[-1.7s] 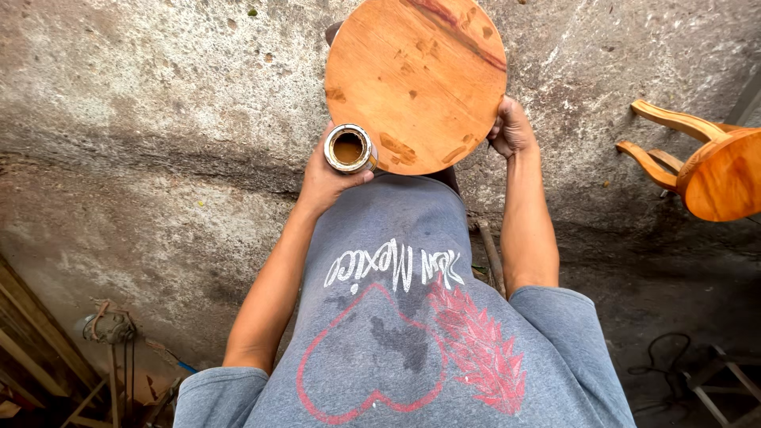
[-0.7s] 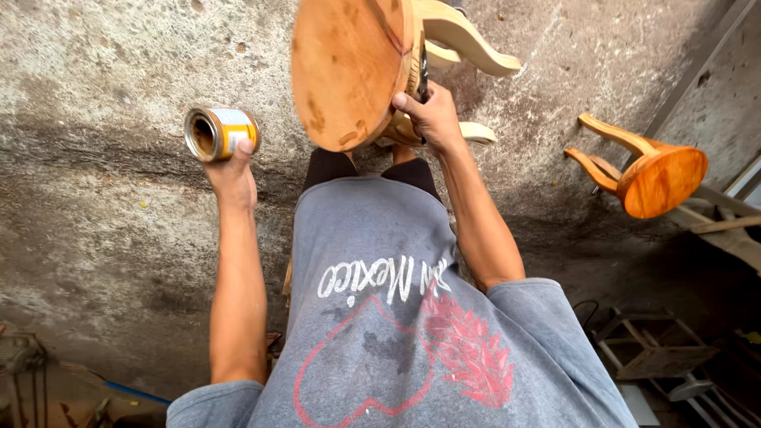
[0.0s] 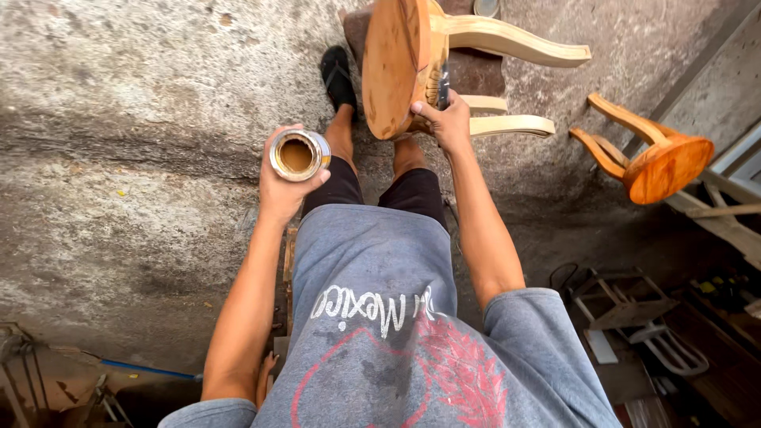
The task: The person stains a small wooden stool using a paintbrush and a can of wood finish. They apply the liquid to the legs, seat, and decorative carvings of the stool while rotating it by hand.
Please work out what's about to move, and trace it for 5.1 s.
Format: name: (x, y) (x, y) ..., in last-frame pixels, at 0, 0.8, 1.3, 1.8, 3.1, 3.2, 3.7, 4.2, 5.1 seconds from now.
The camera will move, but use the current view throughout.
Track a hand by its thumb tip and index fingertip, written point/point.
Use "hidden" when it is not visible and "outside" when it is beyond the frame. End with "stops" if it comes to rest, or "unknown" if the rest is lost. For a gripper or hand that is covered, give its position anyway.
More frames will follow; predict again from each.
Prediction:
round wooden stool with pale legs: (438, 65) (397, 72) (375, 68) (378, 52) (411, 36) stops
open yellow can of wood finish: (298, 155) (360, 127) (348, 129) (354, 127) (371, 104) stops
black-handled applicator blade: (444, 83) hidden hidden hidden (437, 81) (428, 68) (417, 50) (406, 51) (397, 41)
left hand: (328, 176)/(291, 129) (379, 144)/(345, 97) (371, 142)/(331, 105) (374, 140)/(336, 102) (386, 113)/(350, 74) stops
right hand: (415, 106)/(424, 95) (395, 52)/(406, 58) (370, 44)/(378, 54) (380, 31)/(385, 21) (451, 95)/(450, 82) (439, 81)/(433, 63) (425, 72)/(415, 48) (421, 68)/(406, 46) (419, 57)/(404, 38)

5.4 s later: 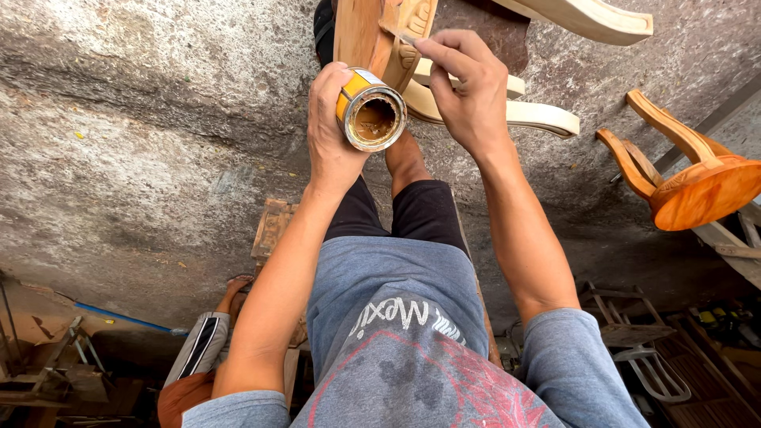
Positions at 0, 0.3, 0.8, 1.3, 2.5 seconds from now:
black-handled applicator blade: (411, 40) (417, 42) (424, 24) (424, 29) (410, 59)
right hand: (437, 59)/(424, 34) (418, 74)/(411, 38) (437, 65)/(429, 29) (441, 71)/(427, 38) (434, 78)/(414, 52)

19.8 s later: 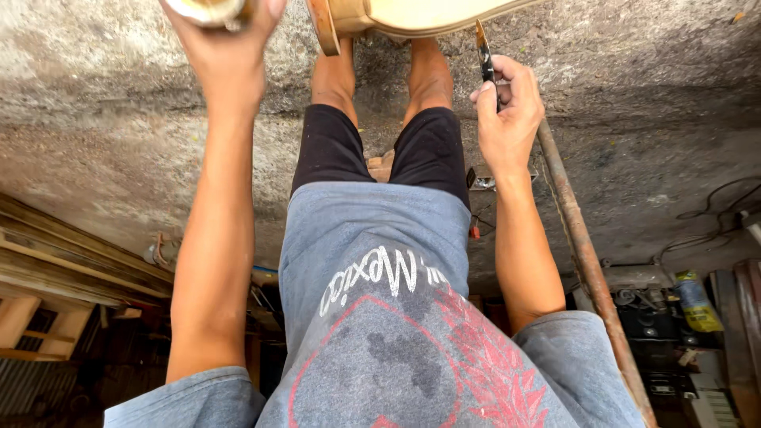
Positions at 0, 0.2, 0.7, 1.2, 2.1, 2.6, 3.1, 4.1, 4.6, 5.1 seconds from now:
open yellow can of wood finish: (212, 10) (276, 123) (313, 180) (286, 151) (321, 17) (341, 36) (341, 27) (352, 41) (347, 42) (354, 40)
black-handled applicator blade: (485, 59) (483, 62) (530, 68) (554, 85) outside outside outside hidden hidden hidden
left hand: (280, 25)/outside (319, 137)/(254, 96) (350, 191)/(295, 165) (331, 173)/(277, 134) (333, 44)/outside (343, 61)/outside (348, 57)/outside (351, 75)/outside (344, 74)/outside (352, 75)/outside
right hand: (490, 82)/(494, 59) (489, 77)/(489, 52) (536, 87)/(541, 60) (552, 106)/(560, 84) (503, 28)/outside unknown

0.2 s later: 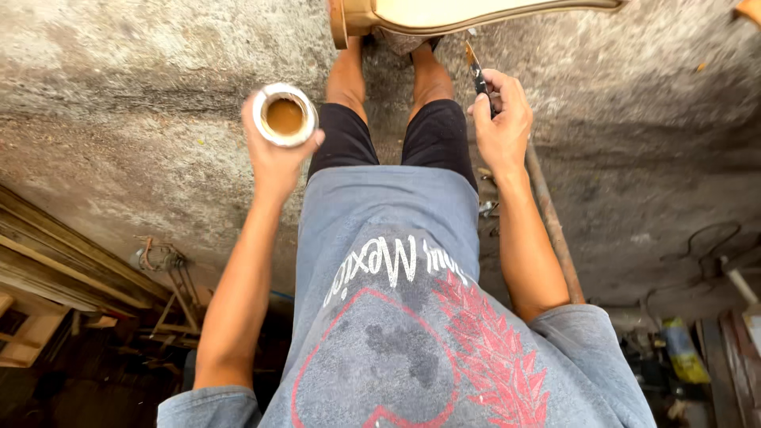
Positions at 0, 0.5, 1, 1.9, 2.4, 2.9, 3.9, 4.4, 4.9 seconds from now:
open yellow can of wood finish: (284, 115) (314, 172) (293, 140) (337, 20) (354, 39) (355, 30) (363, 44) (358, 45) (365, 44)
black-handled applicator blade: (478, 76) (520, 83) (540, 102) (499, 4) (498, 7) (496, 10) hidden hidden hidden
left hand: (323, 133)/(266, 89) (348, 186)/(299, 156) (333, 165)/(286, 122) (345, 46)/outside (353, 63)/outside (358, 59)/outside (358, 76)/(387, 5) (352, 75)/(382, 6) (359, 76)/(387, 1)
right hand: (483, 90)/(484, 68) (524, 101)/(530, 77) (538, 121)/(546, 101) (497, 48)/(501, 10) unknown

